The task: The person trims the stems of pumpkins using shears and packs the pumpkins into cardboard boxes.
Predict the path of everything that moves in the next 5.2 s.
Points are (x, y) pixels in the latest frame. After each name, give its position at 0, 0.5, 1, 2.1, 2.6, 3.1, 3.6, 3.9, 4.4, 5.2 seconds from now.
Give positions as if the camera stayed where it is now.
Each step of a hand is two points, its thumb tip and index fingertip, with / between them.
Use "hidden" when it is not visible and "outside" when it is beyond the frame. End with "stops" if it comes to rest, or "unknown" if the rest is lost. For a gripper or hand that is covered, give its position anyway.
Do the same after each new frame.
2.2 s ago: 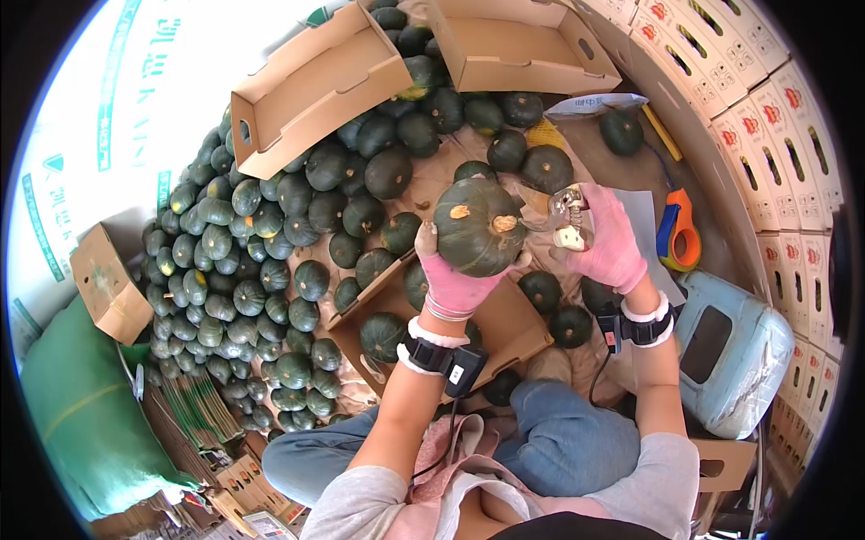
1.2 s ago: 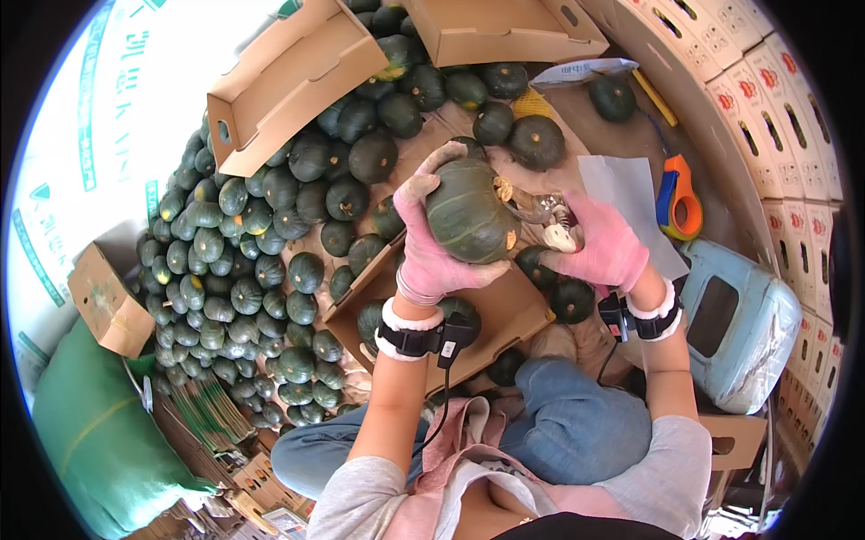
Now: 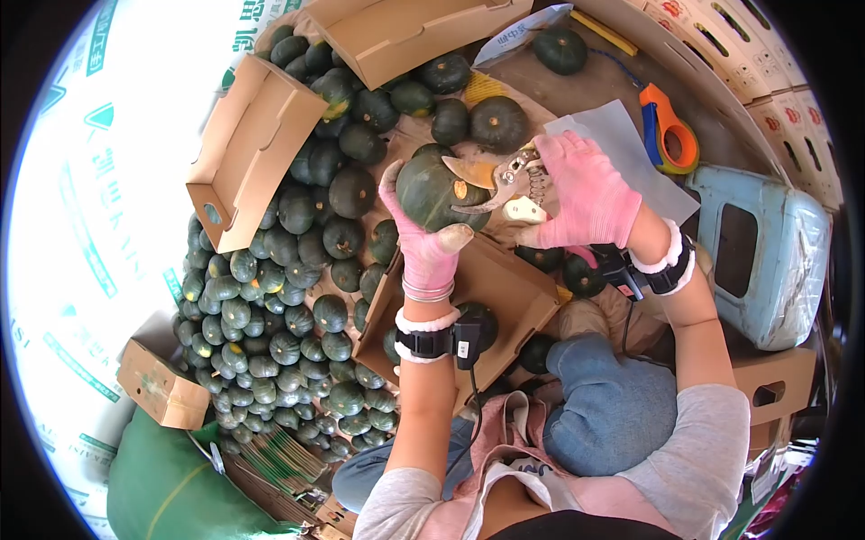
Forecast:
pruning shears with pink handles: (512, 185) (525, 162) (521, 154) (594, 109) (636, 90) (618, 69) (584, 23) (519, 50) (538, 55) (505, 231)
green pumpkin with a yellow patch: (441, 193) (442, 194) (456, 199) (490, 295) (490, 306) (509, 292) (503, 298) stops
dark green pumpkin: (560, 50) (560, 50) (560, 50) (560, 50) (560, 50) (560, 50) (561, 45) (500, 65) (517, 80) (418, 281)
left hand: (466, 228)/(402, 161) (461, 208)/(405, 159) (458, 238)/(421, 152) (515, 318)/(476, 268) (379, 330)/(338, 330) (516, 315)/(514, 272) (426, 336)/(419, 320) (394, 332)/(380, 322) (455, 310)/(440, 287) (373, 307)/(435, 240)
right hand: (530, 226)/(543, 144) (535, 198)/(539, 158) (519, 208)/(522, 162) (577, 135)/(571, 121) (607, 110)/(612, 105) (601, 89)/(616, 75) (560, 46)/(585, 43) (518, 77)/(522, 39) (519, 85)/(543, 54) (529, 249)/(514, 195)

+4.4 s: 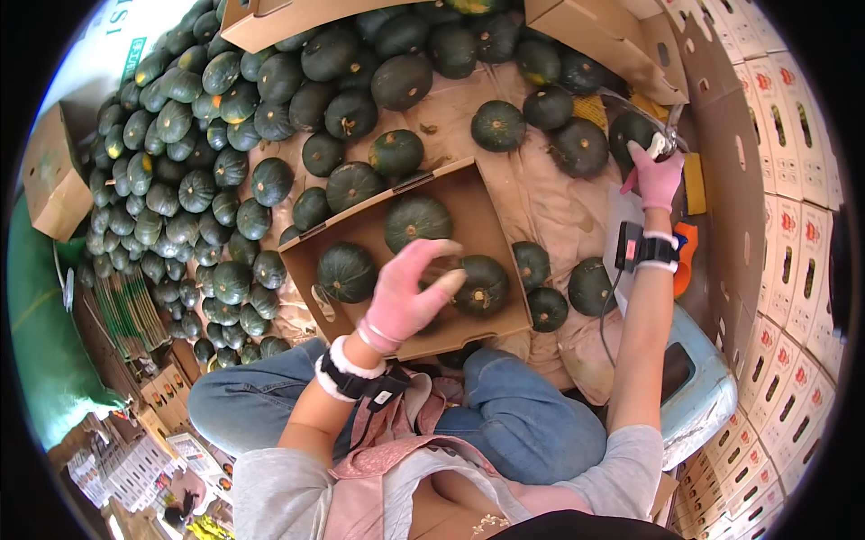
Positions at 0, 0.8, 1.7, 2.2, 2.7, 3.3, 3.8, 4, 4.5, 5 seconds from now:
pruning shears with pink handles: (662, 143) (565, 248) (590, 220) (636, 213) (609, 244) (625, 223) (615, 221) (619, 224) (621, 214) (636, 215)
dark green pumpkin: (634, 140) (477, 233) (507, 226) (554, 256) (551, 268) (353, 256) (339, 320) (365, 328) (361, 315) (361, 315)
left hand: (460, 280)/(457, 246) (401, 228)/(509, 207) (455, 203)/(537, 200) (508, 232)/(581, 224) (529, 247)/(576, 236) (379, 282)/(344, 230) (348, 347)/(322, 286) (376, 359)/(364, 305) (387, 237)/(386, 215) (492, 130)/(506, 96)
right hand: (631, 144)/(662, 144) (568, 276)/(600, 231) (576, 243)/(594, 221) (585, 265)/(610, 197) (565, 282)/(597, 214) (600, 234)/(604, 226) (594, 234)/(589, 222) (597, 238)/(591, 222) (599, 230)/(589, 218) (617, 226)/(611, 218)

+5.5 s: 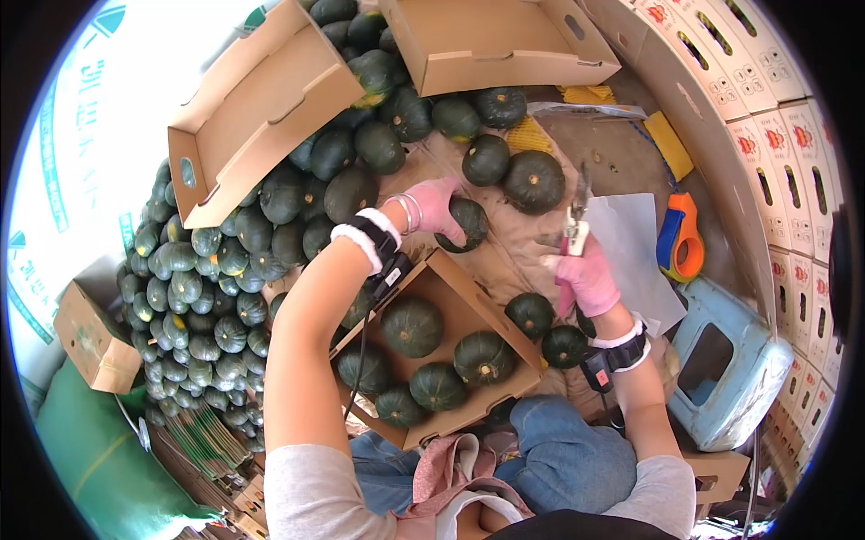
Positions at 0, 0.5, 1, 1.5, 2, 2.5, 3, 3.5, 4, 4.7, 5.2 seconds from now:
pruning shears with pink handles: (574, 229) (625, 233) (588, 229) (591, 227) (594, 230) (594, 229) (583, 234) (625, 407) outside outside hidden
green pumpkin with a yellow patch: (484, 358) (484, 358) (484, 358) (484, 358) (484, 358) (484, 358) (503, 347) (484, 341) (452, 400) outside outside
dark green pumpkin: (401, 404) (401, 404) (401, 404) (401, 404) (401, 404) (401, 404) (400, 406) (395, 398) (363, 434) outside outside
small dark green pumpkin: (461, 224) (580, 225) (564, 251) (566, 249) (566, 248) (568, 246) (561, 246) (576, 364) (684, 513) outside outside
blue-green pumpkin: (501, 105) (513, 102) (524, 100) (423, 198) (432, 309) (444, 316) (462, 299) (428, 333) (403, 405) outside outside
open cardboard box: (432, 351) (432, 351) (432, 351) (432, 351) (432, 351) (432, 351) (426, 354) (419, 349) (390, 402) outside outside
left hand: (460, 239)/(457, 196) (534, 150)/(523, 119) (537, 121)/(520, 80) (362, 176)/(423, 158) (447, 339)/(416, 280) (431, 336)/(424, 312) (431, 421)/(465, 399) (416, 418)/(436, 393) (402, 451)/(404, 440) outside outside
right hand: (550, 256)/(557, 234) (588, 252)/(591, 231) (568, 256)/(586, 234) (570, 252)/(585, 228) (567, 248)/(584, 230) (569, 245)/(585, 232) (548, 253)/(584, 237) (578, 395)/(575, 367) outside/(693, 514) outside outside

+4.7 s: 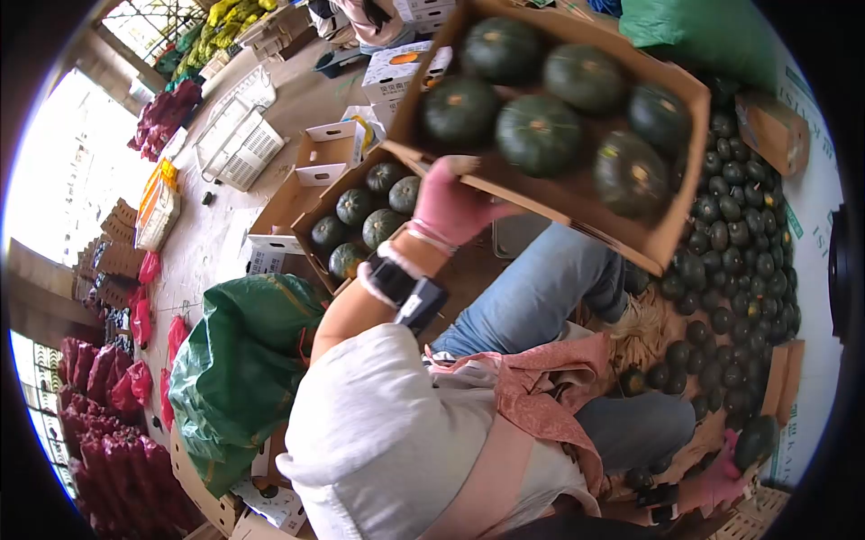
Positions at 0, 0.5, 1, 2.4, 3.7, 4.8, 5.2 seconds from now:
pruning shears with pink handles: (769, 454) (816, 331) (663, 217) hidden hidden (683, 342) (706, 392)
green pumpkin with a yellow patch: (631, 173) (415, 185) (423, 186) stops
dark green pumpkin: (459, 112) (306, 219) (316, 238) stops
small dark green pumpkin: (755, 443) (792, 288) (614, 236) hidden hidden hidden hidden
blue-green pumpkin: (658, 117) (410, 147) (418, 151) stops
open cardboard box: (551, 124) (365, 191) (373, 193) stops
left hand: (476, 165)/(501, 156) (323, 236)/(333, 234) (381, 242)/(401, 236) (734, 296)/(766, 270) (240, 51)/(204, 41) (576, 202)/(603, 185) (705, 284)/(711, 289)
right hand: (755, 464)/(760, 439) (801, 305)/(794, 288) (641, 242)/(635, 219) (633, 297)/(633, 301) (619, 322)/(624, 324) (680, 333)/(665, 330) (696, 379)/(691, 378)

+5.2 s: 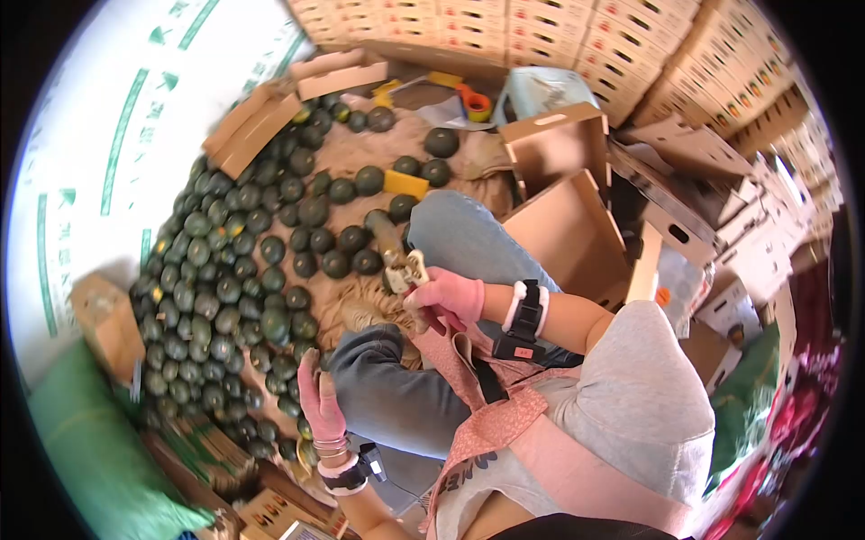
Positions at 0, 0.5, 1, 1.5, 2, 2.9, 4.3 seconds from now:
pruning shears with pink handles: (406, 274) (575, 172) (592, 184) (667, 156) (636, 85) (499, 161) (458, 118)
empty cardboard box: (568, 240) (568, 240) (555, 218) (566, 188) (330, 200) (381, 483) (368, 490)
left hand: (329, 376)/(315, 354) (340, 348)/(331, 336) (353, 429)/(336, 429) (345, 430)/(327, 433) (335, 444)/(238, 481) (401, 467)/(409, 471) (391, 459)/(380, 466)
right hand: (415, 306)/(417, 307) (570, 190)/(583, 178) (590, 203)/(600, 189) (641, 168)/(657, 168) (544, 100)/(541, 76) (497, 186)/(460, 185) (455, 140)/(461, 137)

